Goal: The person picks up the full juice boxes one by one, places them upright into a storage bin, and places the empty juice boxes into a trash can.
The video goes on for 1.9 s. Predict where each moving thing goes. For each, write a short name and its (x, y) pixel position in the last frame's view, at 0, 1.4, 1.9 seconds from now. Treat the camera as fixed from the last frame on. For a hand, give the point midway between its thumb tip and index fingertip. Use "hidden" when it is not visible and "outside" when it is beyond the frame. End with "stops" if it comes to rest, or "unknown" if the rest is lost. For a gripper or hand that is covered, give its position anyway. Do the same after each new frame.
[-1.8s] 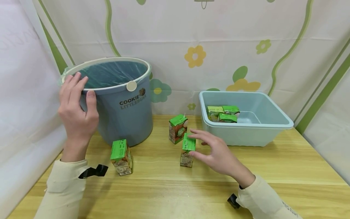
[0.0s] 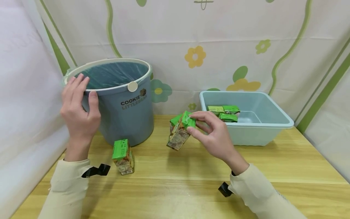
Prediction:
green-topped juice box: (180, 132) (160, 68) (142, 65)
right hand: (189, 124) (177, 58) (157, 56)

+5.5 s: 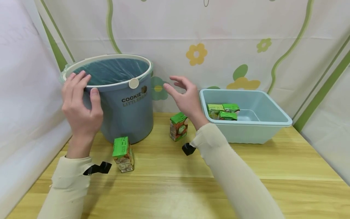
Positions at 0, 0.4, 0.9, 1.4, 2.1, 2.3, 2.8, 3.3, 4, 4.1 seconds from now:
green-topped red juice box: (178, 127) (178, 127) (178, 127) (178, 127) (177, 128) (174, 129) (169, 118) (168, 88) (163, 61) (158, 59)
right hand: (166, 80) (175, 101) (175, 113) (176, 117) (175, 119) (174, 119) (171, 107) (179, 75) (180, 49) (174, 47)

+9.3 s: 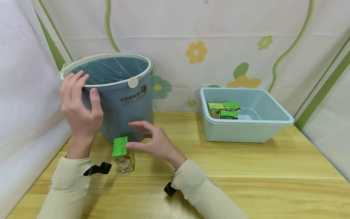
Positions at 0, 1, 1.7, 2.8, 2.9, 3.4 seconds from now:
green-topped juice box: (123, 155) (125, 152) (137, 139) (154, 96) (155, 92) hidden
right hand: (127, 135) (121, 148) (134, 132) (161, 86) (164, 81) unknown

